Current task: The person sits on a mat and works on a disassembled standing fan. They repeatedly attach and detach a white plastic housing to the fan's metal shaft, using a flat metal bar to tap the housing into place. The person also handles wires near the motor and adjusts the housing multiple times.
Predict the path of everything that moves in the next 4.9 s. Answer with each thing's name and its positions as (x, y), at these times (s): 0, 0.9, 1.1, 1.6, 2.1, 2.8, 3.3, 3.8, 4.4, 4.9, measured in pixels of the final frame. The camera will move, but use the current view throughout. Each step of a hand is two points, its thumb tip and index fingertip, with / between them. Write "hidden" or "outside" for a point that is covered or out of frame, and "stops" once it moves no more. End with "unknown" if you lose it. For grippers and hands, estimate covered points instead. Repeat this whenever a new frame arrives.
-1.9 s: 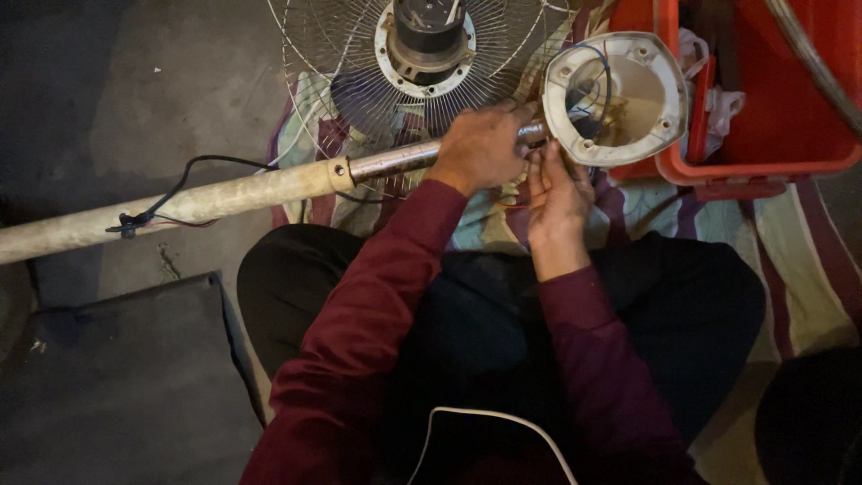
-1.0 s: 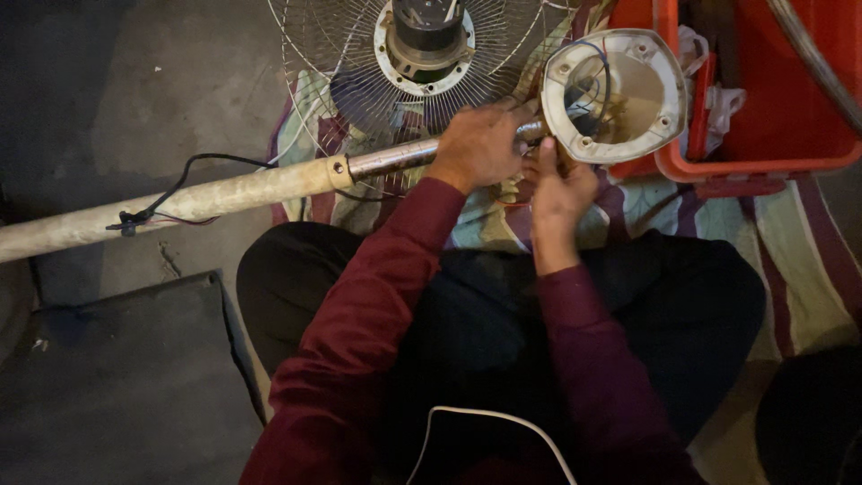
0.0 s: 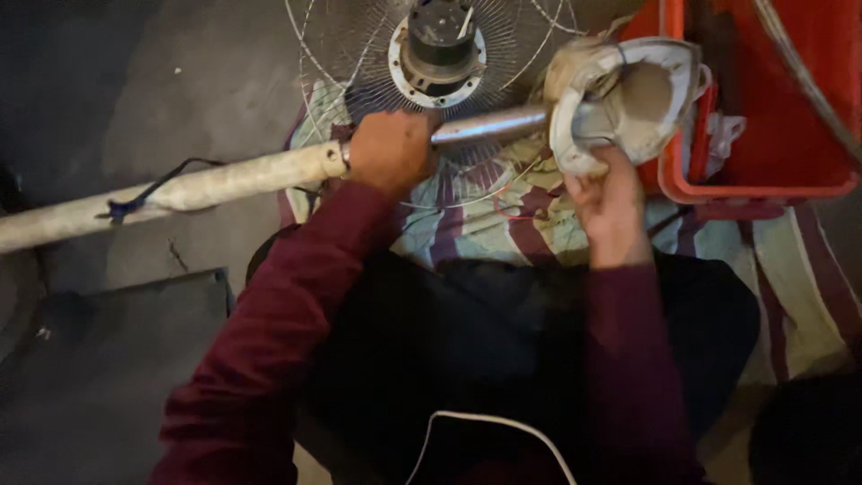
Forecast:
fan stand pole with metal shaft: (285, 170) (287, 180) (290, 175) (299, 177) (303, 152) (307, 164) (306, 178) (301, 169) (300, 183) (313, 193)
white plastic fan housing: (624, 105) (592, 100) (587, 94) (598, 98) (650, 93) (632, 96) (628, 102) (613, 116) (607, 82) (590, 103)
left hand: (438, 156)/(436, 134) (475, 146)/(439, 132) (475, 141)/(438, 134) (521, 139)/(498, 127) (553, 127)/(521, 120) (537, 136)/(517, 117) (530, 152)/(512, 117) (522, 152)/(499, 130) (457, 152)/(452, 146) (463, 161)/(458, 156)
right hand: (601, 141)/(594, 137) (551, 167)/(535, 151) (541, 164)/(537, 149) (544, 164)/(546, 138) (580, 162)/(578, 135) (575, 154)/(561, 145) (570, 161)/(558, 156) (554, 160)/(546, 154) (549, 146)/(541, 152) (537, 155)/(528, 155)

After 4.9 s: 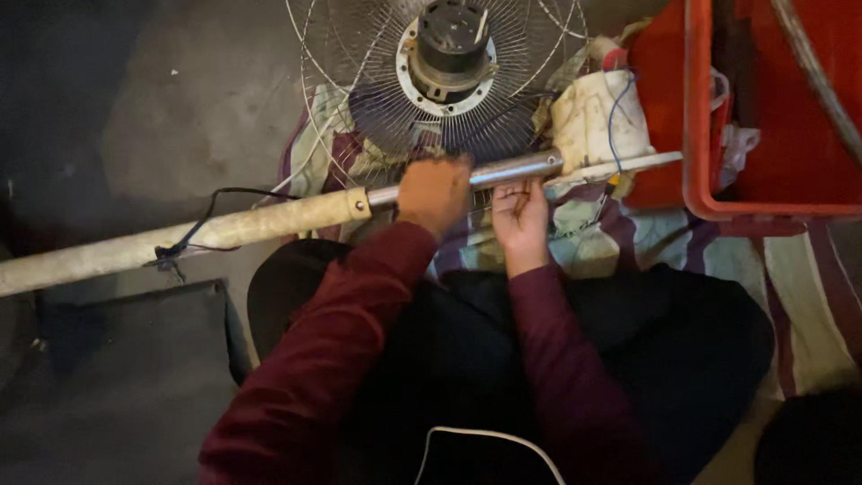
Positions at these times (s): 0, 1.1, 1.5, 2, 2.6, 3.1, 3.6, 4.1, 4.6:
white plastic fan housing: (603, 128) (610, 139) (605, 138) (602, 145) (599, 148) (593, 147) (594, 157) (591, 162) (593, 178)
left hand: (468, 182)/(462, 175) (552, 183)/(528, 160) (545, 202)/(540, 147) (530, 191)/(534, 159) (524, 178)/(533, 155) (525, 188)/(528, 165) (543, 227)/(522, 183) (529, 204)/(528, 181) (520, 203)/(520, 189)
right hand: (539, 169)/(530, 170) (545, 184)/(532, 172) (529, 202)/(517, 185) (533, 218)/(530, 193) (596, 213)/(601, 208) (589, 171)/(621, 164) (588, 193)/(622, 184) (568, 132)/(605, 107) (576, 147)/(609, 129)

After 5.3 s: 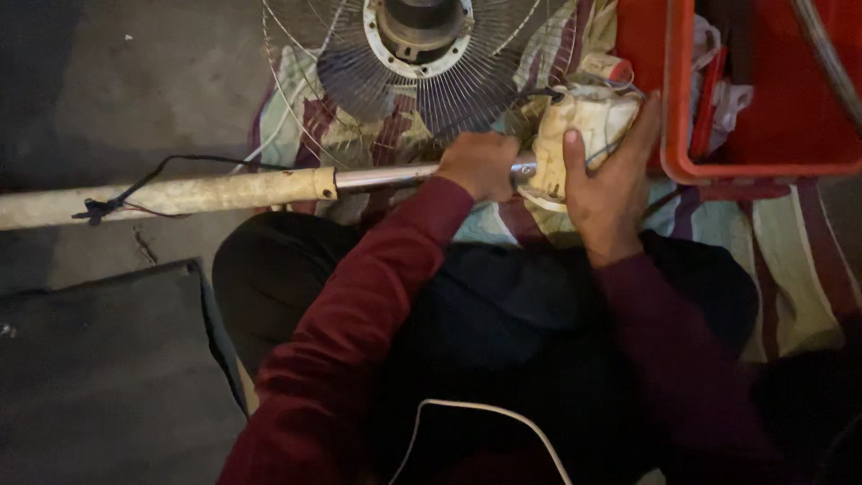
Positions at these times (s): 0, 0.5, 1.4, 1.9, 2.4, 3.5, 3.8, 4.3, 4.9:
left hand: (508, 190)/(507, 160) (508, 188)/(507, 163) (505, 180)/(504, 157) (508, 173)/(502, 154) stops
right hand: (569, 136)/(659, 95) (568, 146)/(646, 102) (576, 141)/(627, 119) (541, 229)/(541, 225) (549, 202)/(538, 192) (550, 202)/(538, 199) (551, 201)/(531, 203) (544, 206)/(533, 200) (552, 208)/(536, 207)

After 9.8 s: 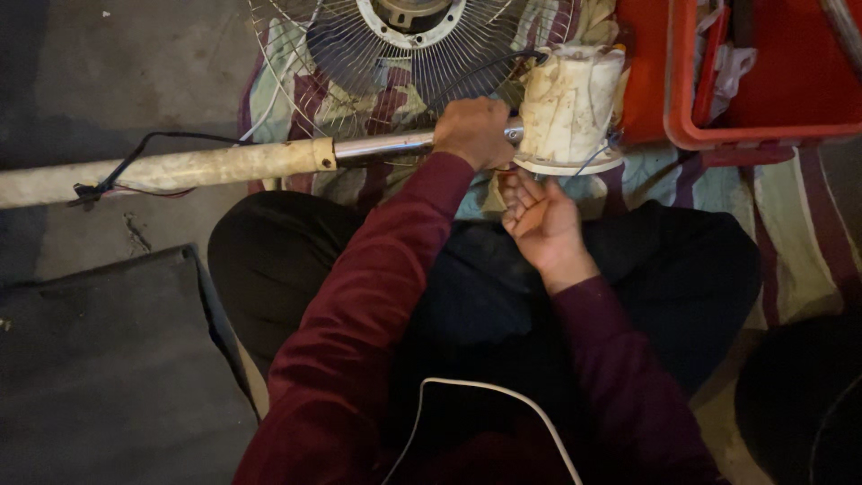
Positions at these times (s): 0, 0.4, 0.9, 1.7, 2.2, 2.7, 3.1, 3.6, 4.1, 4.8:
white plastic fan housing: (572, 110) (571, 111) (572, 111) (574, 114) (573, 110) (576, 111) (598, 94) (616, 83) (590, 83) (588, 83)
left hand: (504, 145)/(496, 123) (500, 145)/(494, 123) (501, 147)/(493, 125) (506, 148)/(498, 123) (506, 158)/(507, 128) (501, 147)/(506, 119) (511, 145)/(529, 92) (539, 158)/(531, 91) (537, 159)/(521, 100) (503, 143)/(519, 108)
right hand: (548, 180)/(520, 177) (556, 181)/(532, 183) (522, 201)/(532, 177) (616, 172)/(597, 206) (571, 111)/(581, 90) (570, 117)/(585, 97) (474, 200)/(468, 198) (557, 129)/(534, 105) (625, 86)/(701, 74) (594, 84)/(641, 66)

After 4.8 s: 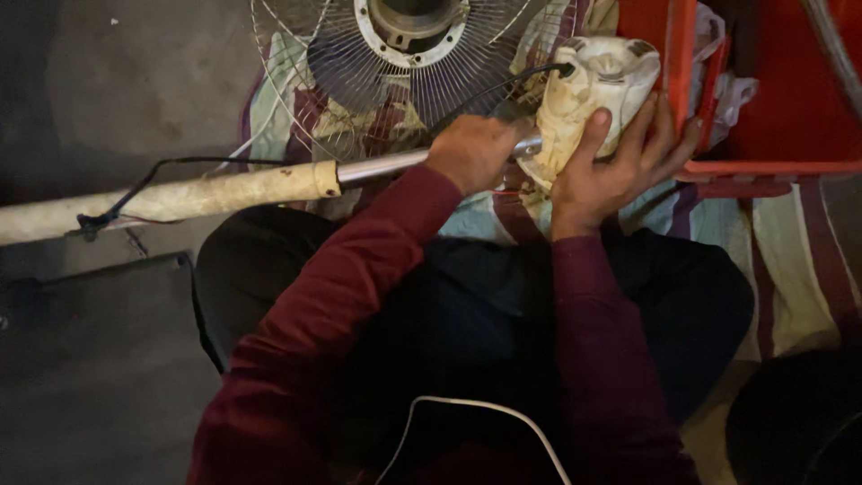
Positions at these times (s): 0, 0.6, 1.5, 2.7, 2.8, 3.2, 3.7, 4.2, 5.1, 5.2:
fan stand pole with metal shaft: (280, 185) (274, 159) (266, 121) outside outside (262, 6) (248, 14) (248, 14) outside (238, 4)
white plastic fan housing: (595, 110) (597, 103) (720, 125) (787, 116) (766, 100) (588, 87) (582, 91) (581, 91) (589, 78) (583, 87)
flat dark metal bar: (741, 36) (741, 36) (741, 36) (741, 36) (741, 36) (741, 36) (741, 36) (741, 36) outside outside
left hand: (508, 164)/(525, 130) (514, 139)/(526, 106) (573, 176)/(563, 108) (587, 67)/(605, 25) (569, 59)/(586, 18) (473, 51)/(474, 13) (481, 75)/(490, 18) (475, 70)/(494, 27) (488, 76)/(498, 30) (490, 78)/(498, 30)
right hand: (602, 113)/(649, 95) (507, 195)/(508, 206) (636, 180)/(605, 156) (823, 127)/(801, 132) (789, 93)/(792, 93) (588, 81)/(603, 79) (595, 117)/(602, 115) (580, 143)/(597, 140) outside outside

